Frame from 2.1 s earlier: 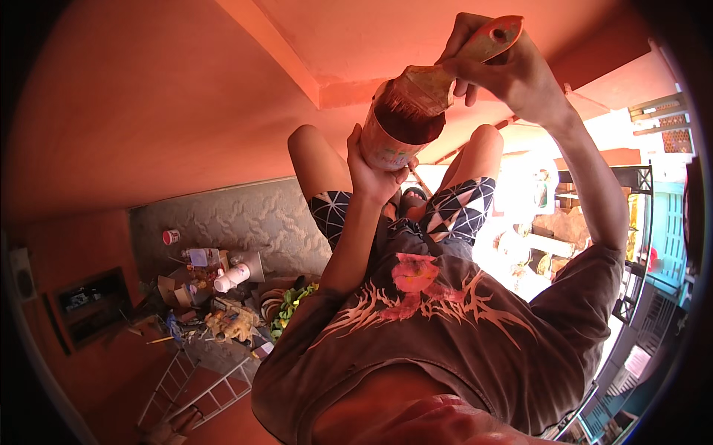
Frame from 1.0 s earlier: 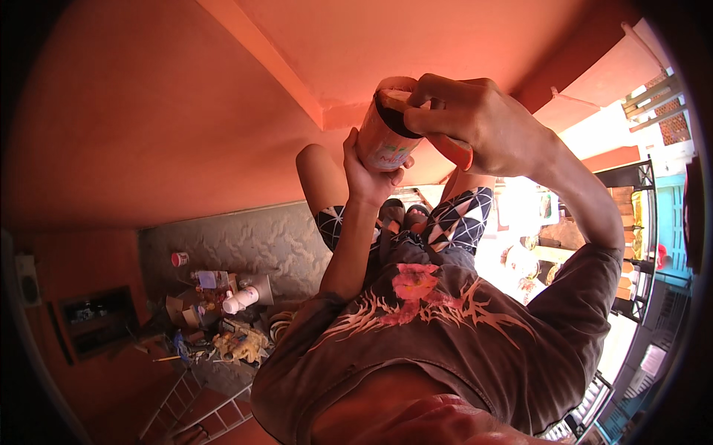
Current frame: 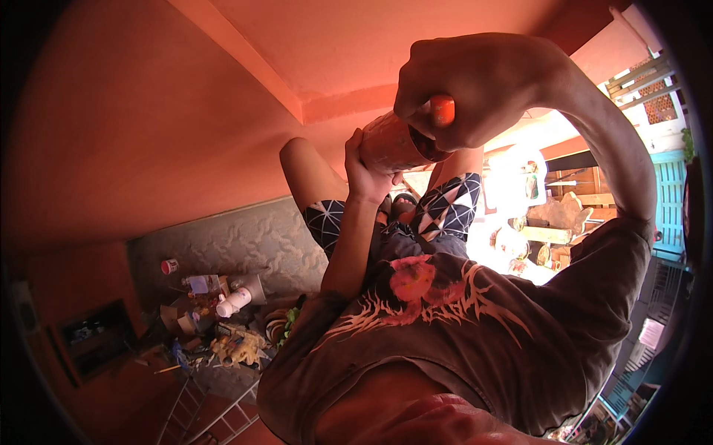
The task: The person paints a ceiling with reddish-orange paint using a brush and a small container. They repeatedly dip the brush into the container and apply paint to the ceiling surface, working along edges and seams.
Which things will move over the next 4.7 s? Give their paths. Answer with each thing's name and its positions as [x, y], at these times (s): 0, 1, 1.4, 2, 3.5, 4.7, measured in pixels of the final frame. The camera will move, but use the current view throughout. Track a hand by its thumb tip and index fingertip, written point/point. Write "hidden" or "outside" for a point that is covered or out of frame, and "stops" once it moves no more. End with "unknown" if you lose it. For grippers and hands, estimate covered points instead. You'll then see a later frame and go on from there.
wooden-handled paintbrush: [435, 112] [369, 26] outside hidden hidden hidden
small paint container: [396, 142] [300, 80] [286, 84] [274, 84] [272, 88] [275, 100]
left hand: [352, 129]/[389, 125] [260, 100]/[302, 78] [252, 108]/[294, 80] [247, 109]/[285, 77] [244, 110]/[284, 77] [254, 122]/[288, 91]
right hand: [441, 127]/[445, 123] [419, 11]/[410, 15] outside unknown

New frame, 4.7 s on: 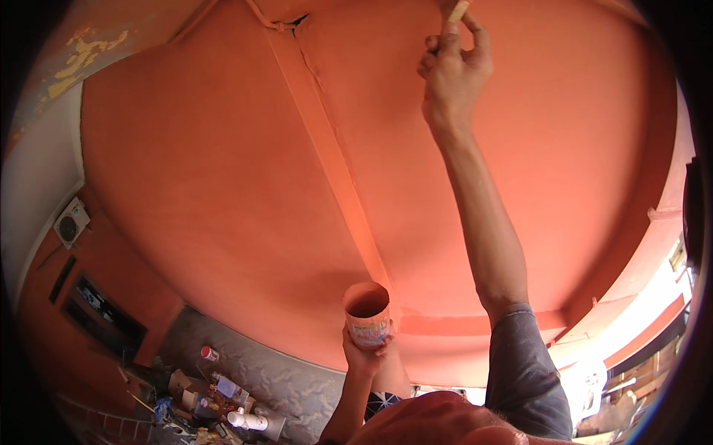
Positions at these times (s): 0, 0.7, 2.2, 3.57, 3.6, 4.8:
wooden-handled paintbrush: [458, 12] [454, 7] outside outside outside hidden
left hand: [348, 323]/[378, 313] [345, 318]/[377, 309] [345, 313]/[381, 308] [341, 308]/[385, 309] stops
right hand: [448, 24]/[448, 15] [462, 15]/[454, 3] outside outside outside outside

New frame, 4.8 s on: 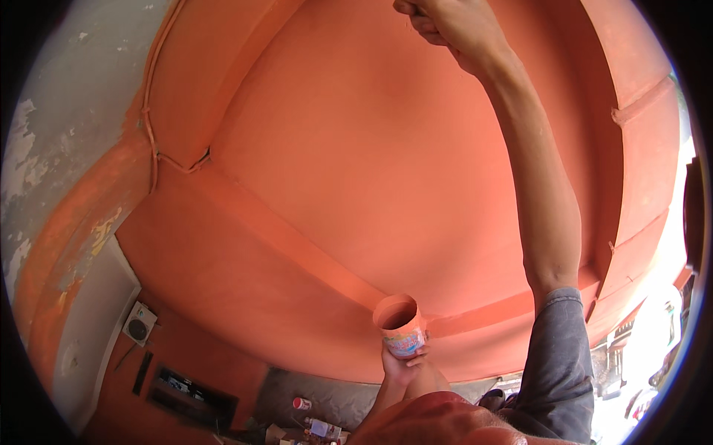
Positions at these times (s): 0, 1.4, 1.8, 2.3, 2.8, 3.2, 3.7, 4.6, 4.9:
wooden-handled paintbrush: hidden [309, 35] [330, 39] [312, 47] [266, 124] [267, 127] [383, 39] [372, 50] [287, 97]
right hand: outside [327, 36]/[315, 68] [342, 45]/[327, 76] [328, 52]/[310, 84] [279, 119]/[292, 146] [291, 138]/[294, 135] [364, 61]/[369, 39] [366, 74]/[364, 54] [293, 121]/[292, 103]

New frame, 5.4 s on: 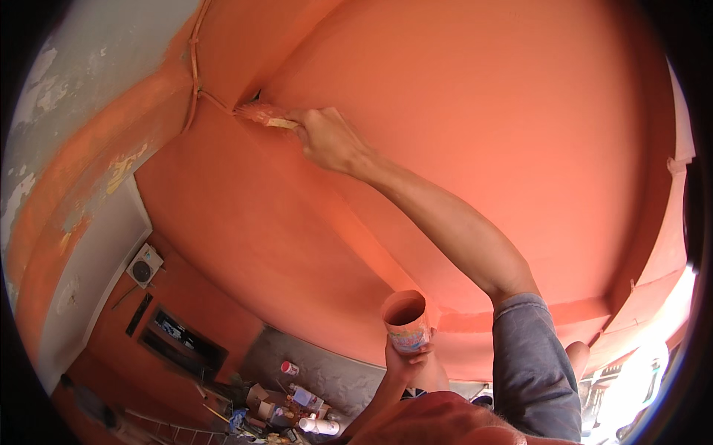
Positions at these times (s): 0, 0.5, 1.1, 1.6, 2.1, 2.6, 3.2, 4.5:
wooden-handled paintbrush: [278, 120] outside outside outside outside [374, 19] [401, 21] outside
small paint container: [407, 322] [410, 320] [415, 320] [413, 323] [412, 326] [416, 327] [420, 333] [418, 322]
left hand: [389, 328]/[423, 323] [393, 326]/[428, 325] [393, 326]/[429, 323] [394, 327]/[431, 327] [390, 333]/[429, 330] [395, 334]/[428, 327] [403, 339]/[432, 330] [400, 327]/[432, 323]
right hand: [305, 124]/[291, 113] outside outside outside outside [377, 39]/[371, 28] [420, 27]/[411, 32] outside

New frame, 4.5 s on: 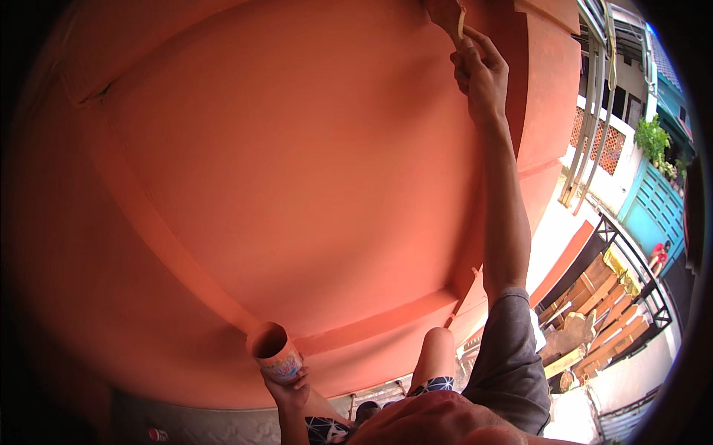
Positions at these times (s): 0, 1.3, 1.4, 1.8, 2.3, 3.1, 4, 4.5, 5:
wooden-handled paintbrush: [455, 27] [402, 130] [414, 190] [401, 308] [321, 317] hidden hidden hidden hidden
small paint container: [275, 353] [317, 341] [329, 341] [356, 350] [335, 343] [338, 369] [345, 353] [343, 362] [348, 351]
left hand: [260, 362]/[289, 350] [297, 347]/[328, 338] [307, 346]/[337, 339] [323, 347]/[353, 338] [298, 344]/[326, 329] [301, 362]/[319, 341] [303, 353]/[327, 336] [323, 348]/[350, 351] [314, 348]/[344, 340]
right hand: [464, 40]/[456, 30] [427, 152]/[413, 144] [440, 209]/[427, 199] [424, 315]/[417, 301] [349, 312]/[332, 301] [316, 344]/[309, 337] [316, 340]/[322, 332] [329, 346]/[331, 341] [344, 348]/[337, 347]

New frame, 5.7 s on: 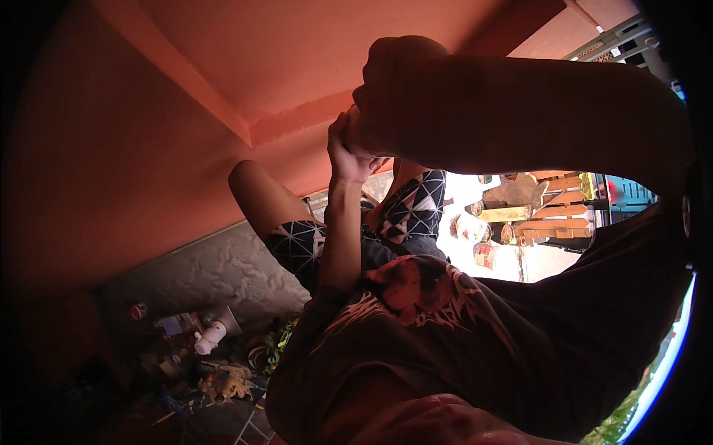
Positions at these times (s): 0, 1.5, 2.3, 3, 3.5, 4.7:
wooden-handled paintbrush: hidden [436, 99] [446, 2] hidden hidden hidden
small paint container: [355, 131] [387, 111] [363, 102] [343, 102] [337, 106] [346, 107]
left hand: [333, 112]/[372, 109] [328, 115]/[368, 106] [316, 108]/[360, 96] [309, 108]/[348, 99] [302, 113]/[342, 102] [311, 110]/[349, 105]
right hand: [418, 111]/[390, 101] [469, 96]/[454, 86] [490, 14]/[475, 12] unknown

